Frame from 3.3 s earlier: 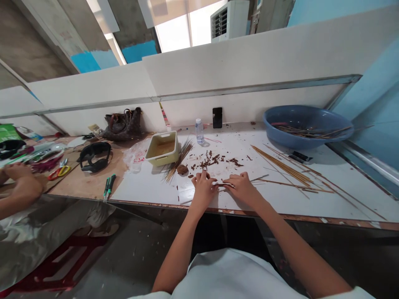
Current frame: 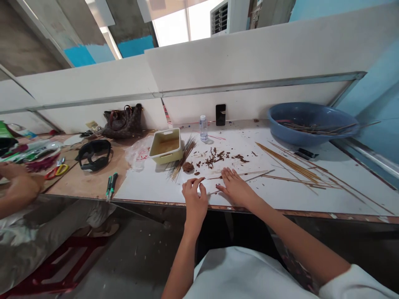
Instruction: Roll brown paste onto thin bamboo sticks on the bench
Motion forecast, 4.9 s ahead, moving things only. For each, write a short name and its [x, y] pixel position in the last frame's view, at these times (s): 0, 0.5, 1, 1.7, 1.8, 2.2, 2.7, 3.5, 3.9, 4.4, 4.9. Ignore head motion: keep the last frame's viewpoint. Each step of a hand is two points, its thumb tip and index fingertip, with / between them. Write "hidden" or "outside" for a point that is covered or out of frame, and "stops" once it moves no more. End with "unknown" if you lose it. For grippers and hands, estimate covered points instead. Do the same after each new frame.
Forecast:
thin bamboo stick coated with brown paste: [223, 177] [225, 182] [229, 179] [229, 179] [229, 180] [228, 181] [228, 184] [228, 183] stops
left hand: [200, 184]/[205, 178] [209, 184]/[212, 179] [227, 181]/[229, 181] [228, 180]/[229, 180] [227, 179]/[229, 180] [228, 183]/[229, 180] [227, 185]/[229, 185] [228, 183]/[227, 185] [226, 182]/[225, 185] [227, 182]/[227, 185] [227, 182]/[227, 180]
right hand: [217, 187]/[221, 172] [227, 192]/[224, 177] [231, 181]/[229, 182] [231, 180]/[226, 177] [231, 181]/[225, 177] [234, 184]/[227, 184] [233, 186]/[226, 186] [233, 186]/[223, 182] [231, 187]/[222, 176] [233, 184]/[225, 181] [232, 184]/[225, 179]

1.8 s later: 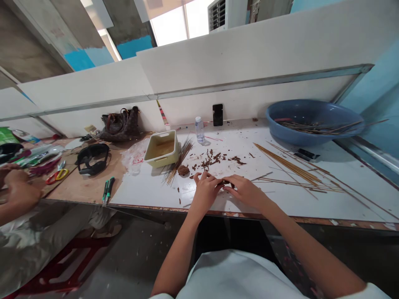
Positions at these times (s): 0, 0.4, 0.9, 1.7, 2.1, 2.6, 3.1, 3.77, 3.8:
right hand: [225, 186]/[220, 181] [228, 188]/[222, 188] [227, 191]/[220, 191] [227, 192]/[217, 187] [224, 193]/[215, 182] [226, 190]/[218, 187] stops

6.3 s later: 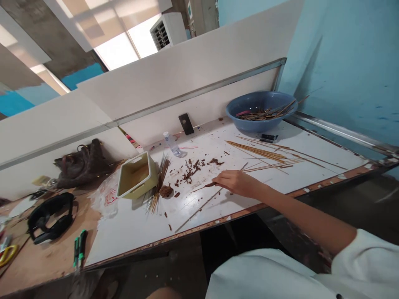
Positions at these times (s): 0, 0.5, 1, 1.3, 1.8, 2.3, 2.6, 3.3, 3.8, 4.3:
thin bamboo stick coated with brown paste: [213, 184] [209, 168] [210, 172] stops
right hand: [218, 184]/[212, 182] [212, 172]/[210, 173] [212, 176]/[207, 172] [213, 176]/[209, 176] [214, 176]/[208, 175] [212, 176]/[207, 173] [215, 175]/[206, 174] stops

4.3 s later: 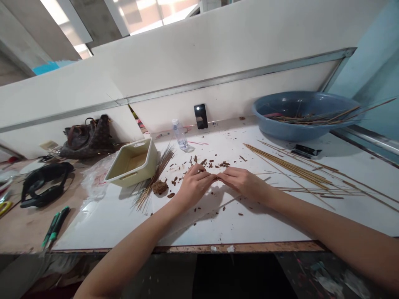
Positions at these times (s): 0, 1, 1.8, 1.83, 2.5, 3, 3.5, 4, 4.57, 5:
thin bamboo stick coated with brown paste: [217, 177] [217, 178] [218, 178] [218, 178] [217, 176] [217, 179] [206, 189] [202, 200] [200, 196] [201, 197]
left hand: [218, 180]/[219, 177] [218, 180]/[217, 180] [219, 182]/[218, 180] [219, 182]/[218, 180] [217, 181]/[217, 179] [219, 182]/[219, 185] [199, 193]/[199, 191] [198, 202]/[199, 202] stops
right hand: [225, 181]/[213, 179] [222, 182]/[216, 182] [221, 185]/[214, 178] [221, 185]/[214, 178] [223, 183]/[213, 178] [221, 185]/[217, 185] [215, 193]/[210, 189] [206, 201]/[208, 203] [202, 199]/[202, 202] [203, 200]/[201, 201]

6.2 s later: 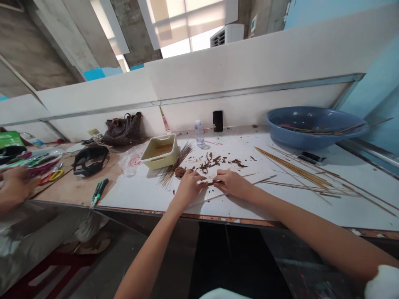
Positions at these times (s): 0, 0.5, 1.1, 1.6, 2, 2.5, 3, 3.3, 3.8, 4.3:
left hand: [206, 184]/[207, 181] [207, 185]/[210, 185] [207, 184]/[209, 187] [214, 191]/[212, 175] [216, 197]/[212, 179] [217, 199]/[213, 183] [213, 196]/[210, 181] stops
right hand: [214, 183]/[213, 185] [212, 184]/[212, 187] [211, 185]/[211, 187] [203, 196]/[208, 177] [205, 199]/[209, 182] [207, 204]/[211, 185] [207, 199]/[210, 182] [207, 200]/[210, 182] [208, 199]/[210, 182] [209, 203]/[211, 184]

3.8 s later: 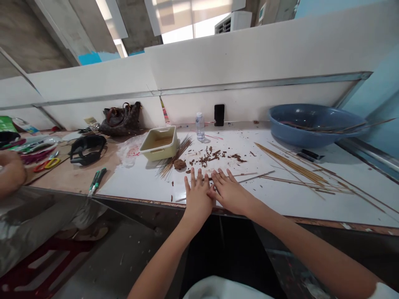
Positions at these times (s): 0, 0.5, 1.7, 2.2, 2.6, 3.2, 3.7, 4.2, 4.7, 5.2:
left hand: [212, 187]/[208, 174] [211, 189]/[208, 176] [209, 182]/[211, 184] [209, 183]/[212, 184] [209, 182]/[212, 184] [209, 182]/[212, 179] [210, 183]/[215, 182] [214, 182]/[216, 185] [214, 182]/[217, 186] [209, 181]/[211, 180]
right hand: [206, 191]/[209, 175] [207, 195]/[210, 177] [219, 181]/[219, 186] [221, 182]/[219, 183] [221, 182]/[220, 186] [222, 181]/[217, 179] [218, 183]/[218, 183] [217, 183]/[217, 185] [219, 182]/[218, 187] [221, 182]/[217, 184]

